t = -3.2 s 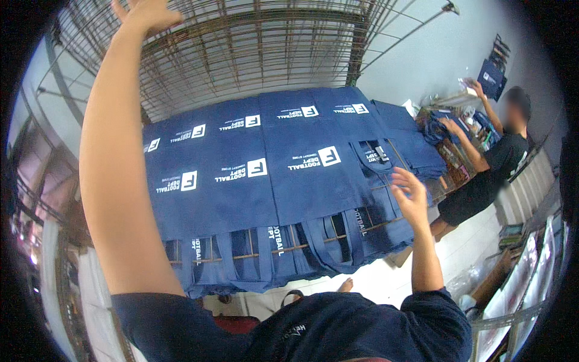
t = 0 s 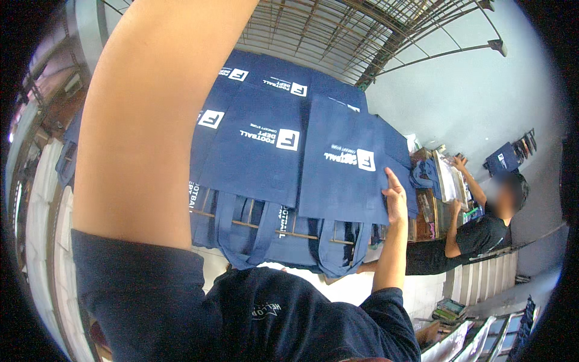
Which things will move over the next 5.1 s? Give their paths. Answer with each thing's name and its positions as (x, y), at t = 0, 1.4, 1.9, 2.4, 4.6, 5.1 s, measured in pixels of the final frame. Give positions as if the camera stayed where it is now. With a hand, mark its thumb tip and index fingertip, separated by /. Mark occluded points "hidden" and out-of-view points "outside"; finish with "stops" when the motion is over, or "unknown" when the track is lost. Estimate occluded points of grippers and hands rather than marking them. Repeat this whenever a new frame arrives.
navy printed tote bag: hidden hidden hidden (390, 174) hidden (31, 157)
hinged wire drying shelf: hidden (316, 15) outside outside hidden outside
right hand: (386, 194)/(387, 169) (370, 189)/(372, 174) (392, 195)/(396, 190) (390, 197)/(398, 204) unknown

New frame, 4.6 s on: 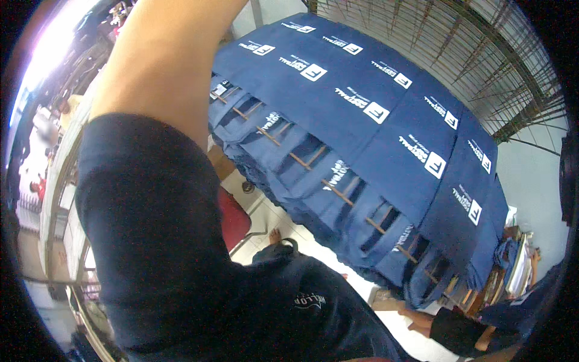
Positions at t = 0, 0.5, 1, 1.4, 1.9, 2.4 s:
navy printed tote bag: hidden (273, 59) (173, 93) (156, 62) (218, 87) (229, 90)

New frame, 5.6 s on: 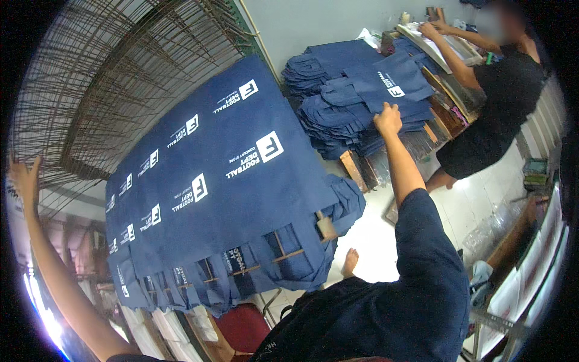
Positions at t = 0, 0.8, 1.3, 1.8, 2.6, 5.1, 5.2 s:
navy printed tote bag: (389, 83) (382, 96) (380, 109) (287, 183) (123, 290) (148, 276) (148, 276)
hinged wire drying shelf: hidden (98, 96) (98, 103) (98, 139) (64, 205) (104, 81) (101, 83)
right hand: (378, 116)/(385, 105) (375, 140)/(370, 125) (405, 129)/(409, 124) (474, 113)/(390, 66) (129, 238)/(121, 220) (357, 104)/(356, 94) (352, 99)/(351, 90)

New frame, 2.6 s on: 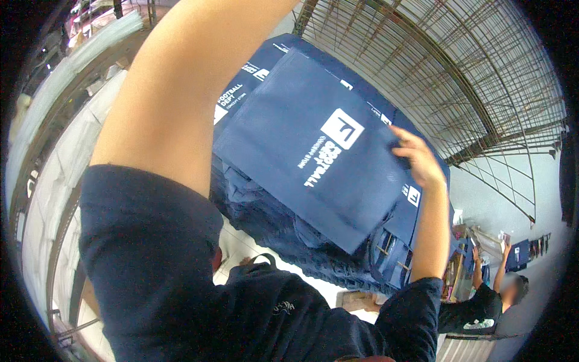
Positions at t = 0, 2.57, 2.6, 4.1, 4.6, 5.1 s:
navy printed tote bag: (312, 149) (304, 164) stops
navy printed tote bag: hidden (447, 241) (447, 240) (441, 273) (479, 296) (470, 252)
hinged wire drying shelf: (430, 63) (454, 77) (453, 73) (441, 115) (443, 107) (445, 96)
left hand: outside (460, 26)/(493, 17) (460, 24)/(493, 14) (472, 53)/(483, 48) unknown
right hand: (394, 154)/(386, 127) (432, 232)/(437, 228) (434, 227)/(438, 224) (445, 287)/(443, 287) (495, 295)/(495, 285) (540, 237)/(551, 212)

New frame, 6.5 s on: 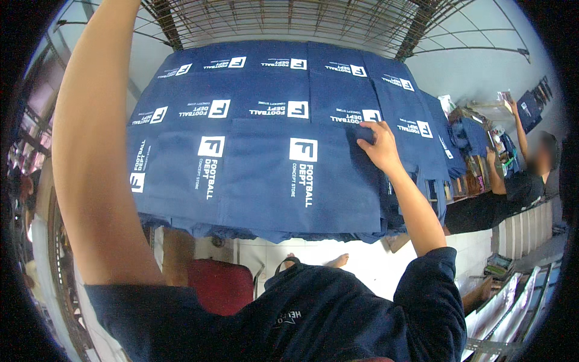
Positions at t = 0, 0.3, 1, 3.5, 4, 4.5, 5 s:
navy printed tote bag: (445, 147) (445, 147) (445, 147) (382, 183) (382, 178) (387, 175) (387, 175)
hinged wire drying shelf: hidden hidden outside hidden hidden outside (277, 107)
right hand: (361, 142)/(364, 125) (361, 137)/(366, 122) (451, 191)/(451, 192) (419, 141)/(407, 131) (410, 143)/(408, 137) (431, 129)/(433, 121) (475, 190)/(474, 188)

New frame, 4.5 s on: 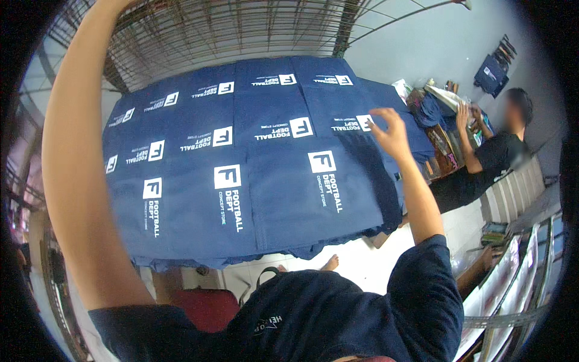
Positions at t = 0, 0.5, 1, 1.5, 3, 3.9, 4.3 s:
navy printed tote bag: hidden hidden hidden (405, 120) (432, 93) (152, 115) (47, 186)
hinged wire drying shelf: (222, 23) (225, 131) (210, 134) (196, 135) stops
left hand: outside (213, 217)/(206, 216) (208, 240)/(198, 234) (236, 291)/(227, 293) (465, 89)/(447, 98) (109, 291)/(132, 135) (70, 284)/(63, 217)
right hand: (372, 122)/(372, 113) (444, 173)/(443, 171) (420, 157)/(409, 160) (390, 137)/(393, 128) (461, 108)/(462, 98) outside (37, 114)/(29, 116)

